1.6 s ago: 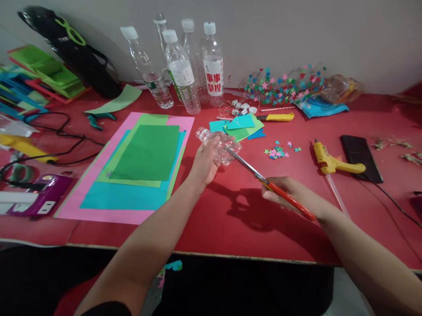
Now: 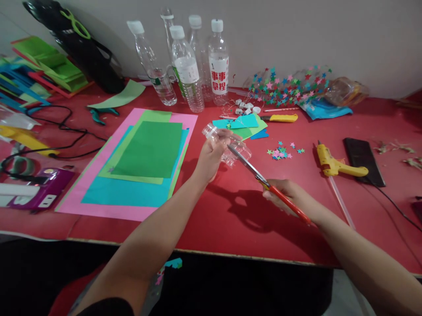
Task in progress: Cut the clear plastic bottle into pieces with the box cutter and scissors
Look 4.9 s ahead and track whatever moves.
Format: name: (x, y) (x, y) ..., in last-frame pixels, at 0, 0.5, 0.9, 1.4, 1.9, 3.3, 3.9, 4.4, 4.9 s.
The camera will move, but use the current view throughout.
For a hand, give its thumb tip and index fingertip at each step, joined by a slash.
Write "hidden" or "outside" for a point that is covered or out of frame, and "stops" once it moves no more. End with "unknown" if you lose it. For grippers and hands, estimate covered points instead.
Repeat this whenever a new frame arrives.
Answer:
clear plastic bottle top section: (228, 145) (232, 150) (232, 149) (232, 151) (232, 151) (249, 163) (247, 165) (220, 145) (219, 145)
scissors with orange and yellow handles: (265, 183) (264, 183) (265, 182) (264, 182) (264, 182) (270, 169) (267, 172) (270, 175) (266, 182)
left hand: (232, 137)/(230, 135) (240, 143)/(238, 141) (240, 140)/(237, 141) (241, 146)/(238, 146) (240, 146)/(238, 145) (243, 157)/(250, 151) (252, 162)/(248, 153) (221, 134)/(222, 137) (219, 134)/(219, 137)
right hand: (257, 196)/(277, 199) (258, 195)/(273, 200) (257, 196)/(277, 199) (256, 196)/(276, 199) (255, 196)/(276, 198) (259, 176)/(277, 184) (256, 179)/(276, 186) (263, 196)/(275, 192) (259, 198)/(275, 199)

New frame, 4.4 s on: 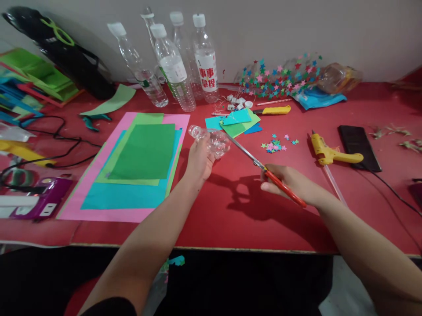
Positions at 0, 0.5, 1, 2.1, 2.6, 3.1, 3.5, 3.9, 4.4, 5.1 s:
clear plastic bottle top section: (212, 142) (211, 142) (213, 143) (213, 143) (213, 142) (213, 141) (216, 142) (218, 143) (218, 144) (221, 147)
scissors with orange and yellow handles: (263, 168) (259, 175) (258, 176) (258, 176) stops
right hand: (256, 189)/(269, 185) (253, 192)/(270, 191) (251, 189)/(270, 191) (250, 189)/(269, 191) (248, 191)/(267, 190) (246, 190)/(267, 192) (248, 190)/(267, 192) (247, 193)/(266, 193) (246, 190)/(266, 192) (247, 189)/(265, 192)

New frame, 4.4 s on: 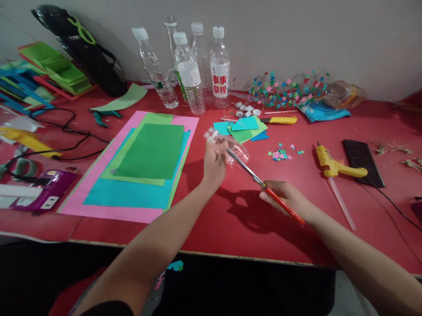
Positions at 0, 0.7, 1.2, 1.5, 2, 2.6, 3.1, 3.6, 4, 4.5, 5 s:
clear plastic bottle top section: (228, 148) (232, 152) (231, 152) (231, 152) (233, 153) (229, 149) (250, 164) (252, 166) (250, 167) (220, 148) (221, 147)
scissors with orange and yellow handles: (262, 185) (263, 184) (263, 184) (264, 184) (264, 183) (263, 182) (276, 164) (274, 166) (271, 170) (274, 173) (266, 184)
left hand: (228, 140)/(224, 140) (233, 145)/(233, 145) (232, 145)/(232, 142) (232, 145)/(229, 142) (234, 146)/(231, 144) (229, 140)/(226, 142) (254, 160)/(252, 157) (247, 158)/(255, 157) (252, 160)/(250, 158) (221, 134)/(224, 140) unknown
right hand: (254, 197)/(272, 200) (256, 195)/(272, 200) (255, 196)/(275, 201) (255, 195)/(276, 201) (255, 194)/(275, 199) (257, 198)/(269, 203) (264, 173)/(273, 181) (261, 174)/(274, 181) (259, 176)/(276, 184) (266, 191)/(279, 191) (258, 198)/(275, 200)

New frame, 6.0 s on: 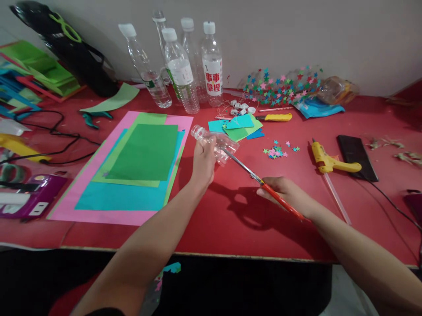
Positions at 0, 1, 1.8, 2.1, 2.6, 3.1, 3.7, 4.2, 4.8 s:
clear plastic bottle top section: (217, 146) (221, 145) (224, 148) (227, 152) (226, 150) (227, 151) (216, 144) (245, 164) (246, 169)
scissors with orange and yellow handles: (261, 183) (259, 183) (259, 184) (259, 183) (259, 183) (260, 183) (258, 182) (271, 162) (266, 168)
left hand: (217, 133)/(220, 139) (222, 135)/(223, 139) (225, 138)/(224, 140) (229, 143)/(229, 141) (227, 143)/(226, 141) (228, 145)/(228, 145) (218, 137)/(216, 137) (246, 156)/(244, 152) (248, 161)/(253, 162)
right hand: (253, 194)/(271, 196) (251, 196)/(270, 199) (251, 195)/(270, 200) (253, 193)/(267, 200) (251, 196)/(272, 199) (250, 196)/(271, 199) (249, 194)/(268, 197) (259, 172)/(269, 176) (261, 177)/(275, 179)

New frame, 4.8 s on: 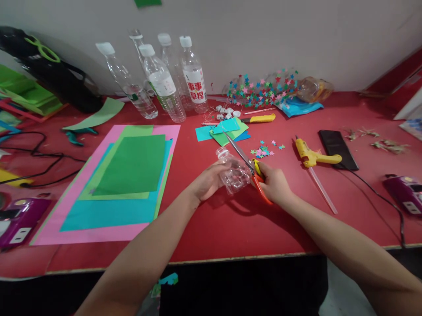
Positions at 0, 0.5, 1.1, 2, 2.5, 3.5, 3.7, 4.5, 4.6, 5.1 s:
clear plastic bottle top section: (233, 171) (231, 175) (196, 152) (204, 153) (200, 152) (205, 153) (205, 152) (207, 154) (209, 155) (212, 156)
scissors with orange and yellow handles: (253, 169) (246, 173) (251, 178) (248, 182) stops
left hand: (233, 163)/(239, 164) (235, 164)/(236, 166) (193, 136)/(200, 142) (202, 141)/(208, 146) (200, 140)/(204, 145) (205, 140)/(207, 145) (204, 140)/(207, 145) (207, 144)/(207, 144) (210, 146)/(209, 145) (213, 149)/(210, 147)
right hand: (248, 177)/(261, 178) (247, 182)/(255, 182) (245, 196)/(259, 194) (241, 200)/(258, 199) (240, 196)/(260, 196) (238, 197)/(259, 197) (238, 197)/(260, 196) (238, 197)/(259, 198) stops

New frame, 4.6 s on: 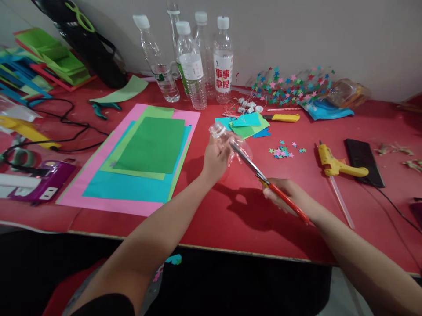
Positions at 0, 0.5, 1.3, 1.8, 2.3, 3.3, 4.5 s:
clear plastic bottle top section: (231, 147) (234, 148) (231, 149) (235, 149) (247, 160) (257, 163) (220, 141)
scissors with orange and yellow handles: (266, 182) (266, 182) (267, 182) (265, 181) (284, 162) (272, 167) (268, 174)
left hand: (235, 137)/(232, 136) (236, 141)/(232, 138) (236, 141)/(235, 138) (239, 140)/(236, 140) (252, 153)/(248, 151) (254, 170)/(260, 154) (221, 129)/(224, 132)
right hand: (258, 193)/(275, 199) (257, 194)/(275, 199) (257, 195)/(278, 199) (257, 191)/(273, 198) (267, 172)/(280, 178) (271, 176)/(283, 176) (261, 193)/(276, 191)

